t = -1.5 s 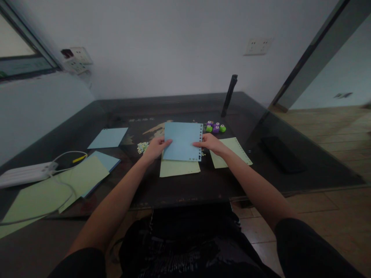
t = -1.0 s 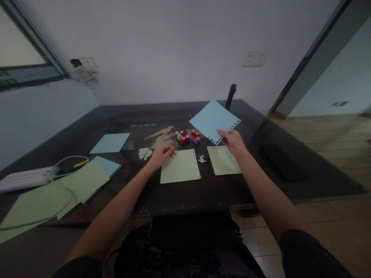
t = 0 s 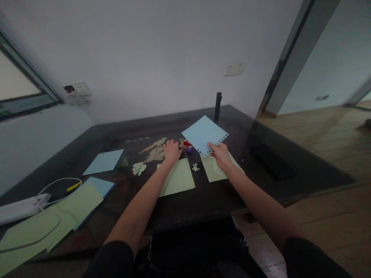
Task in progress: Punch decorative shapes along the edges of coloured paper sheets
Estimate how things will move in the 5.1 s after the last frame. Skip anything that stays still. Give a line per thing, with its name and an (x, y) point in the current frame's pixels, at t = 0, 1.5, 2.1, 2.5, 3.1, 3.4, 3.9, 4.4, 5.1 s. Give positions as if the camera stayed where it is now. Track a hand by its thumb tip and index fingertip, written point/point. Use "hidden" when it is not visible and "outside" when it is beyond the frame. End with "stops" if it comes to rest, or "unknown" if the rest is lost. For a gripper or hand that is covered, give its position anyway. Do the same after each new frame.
blue paper sheet with punched edges: (205, 135) (200, 132) (197, 134) (196, 135) (195, 137) stops
left hand: (182, 149)/(180, 147) (190, 154)/(191, 154) (190, 154)/(190, 154) (192, 156)/(190, 154) (193, 156)/(191, 156) stops
right hand: (208, 144)/(209, 143) (201, 146)/(204, 146) (200, 147)/(202, 149) (199, 148)/(201, 150) (199, 150)/(202, 153) (198, 151)/(199, 152) (196, 154)/(197, 154) stops

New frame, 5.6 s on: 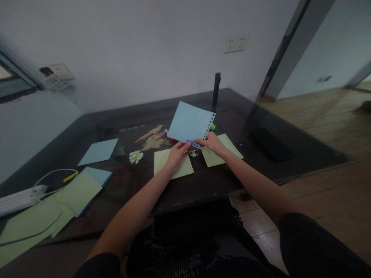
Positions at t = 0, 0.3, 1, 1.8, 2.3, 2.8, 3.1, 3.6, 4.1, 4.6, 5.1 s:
blue paper sheet with punched edges: (191, 124) (191, 123) (191, 123) (191, 121) (192, 121) (193, 121) (193, 122) (193, 125) (196, 122) stops
left hand: (191, 143)/(191, 143) (191, 143)/(191, 143) (191, 143)/(190, 143) (190, 142)/(190, 143) (190, 142)/(190, 142) (191, 142)/(191, 143) (191, 142)/(192, 143) (191, 142)/(193, 145) (193, 144)/(194, 144) (193, 155)/(197, 147) (191, 156)/(198, 146)
right hand: (194, 141)/(195, 140) (194, 141)/(195, 141) (194, 140)/(196, 141) (194, 140)/(195, 140) (193, 140)/(195, 140) (193, 140)/(194, 136) (193, 140)/(194, 136) (194, 141)/(194, 136) (196, 139)/(197, 134) (198, 137)/(199, 132) (197, 137)/(196, 133)

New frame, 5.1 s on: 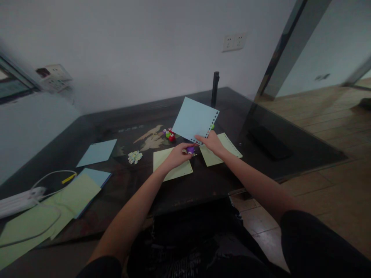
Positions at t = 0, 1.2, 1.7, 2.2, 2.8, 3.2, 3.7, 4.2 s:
blue paper sheet with punched edges: (195, 120) (194, 119) (225, 97) (230, 111) (229, 113) (229, 113) (227, 114) (217, 122)
purple craft punch: (191, 150) (189, 147) (192, 142) (199, 128) (201, 129) (200, 129) hidden hidden
left hand: (190, 156)/(197, 146) (190, 152)/(193, 143) (190, 139)/(194, 138) (201, 133)/(201, 129) (201, 133)/(202, 128) (199, 132)/(200, 127) (196, 131)/(198, 126) (192, 120)/(194, 123)
right hand: (196, 137)/(195, 132) (196, 136)/(195, 135) (222, 114)/(222, 113) (230, 124)/(230, 125) (228, 125)/(229, 125) (229, 126)/(228, 126) (227, 126)/(227, 127) (222, 132)/(222, 130)

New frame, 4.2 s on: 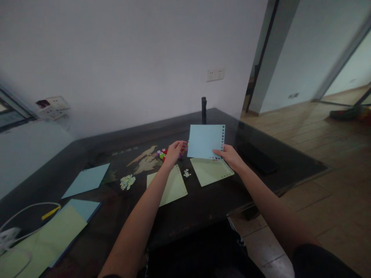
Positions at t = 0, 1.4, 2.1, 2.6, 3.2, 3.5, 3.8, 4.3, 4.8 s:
blue paper sheet with punched edges: (206, 141) (211, 165) stops
left hand: (183, 141)/(186, 143) (197, 165)/(194, 159) (197, 168)/(195, 166) (196, 168)/(196, 165) (188, 160)/(190, 155) (188, 162)/(192, 156) (188, 161)/(193, 156) (188, 161)/(194, 156) (167, 165)/(172, 161)
right hand: (212, 151)/(212, 149) (220, 158)/(218, 156) (221, 162)/(219, 157) (220, 161)/(220, 157) (222, 156)/(219, 153) (221, 156)/(218, 154) (221, 156)/(217, 154) (221, 156)/(217, 154) (212, 152)/(209, 150)

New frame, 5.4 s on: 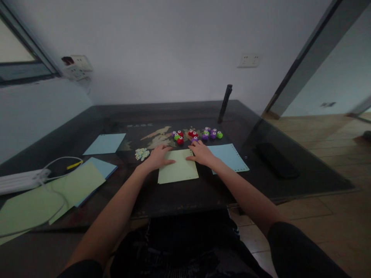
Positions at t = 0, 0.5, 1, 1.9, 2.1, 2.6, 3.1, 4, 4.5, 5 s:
green paper sheet with punched edge: (178, 165) (178, 165) (178, 164) (179, 163) (177, 159) (179, 149) (180, 140) (154, 128) (157, 128) (159, 129)
left hand: (174, 161)/(172, 149) (174, 161)/(173, 150) (174, 161)/(173, 149) (167, 152)/(166, 151) (165, 149)/(164, 150) (170, 147)/(171, 146) (176, 154)/(177, 152) (164, 141)/(165, 140) (166, 142)/(166, 140) (169, 143)/(169, 142)
right hand: (186, 158)/(188, 148) (186, 157)/(186, 149) (188, 153)/(187, 149) (188, 148)/(194, 152) (187, 150)/(191, 152) (189, 146)/(189, 146) (193, 137)/(193, 140) (183, 144)/(184, 142) (175, 143)/(183, 137) (178, 142)/(183, 137)

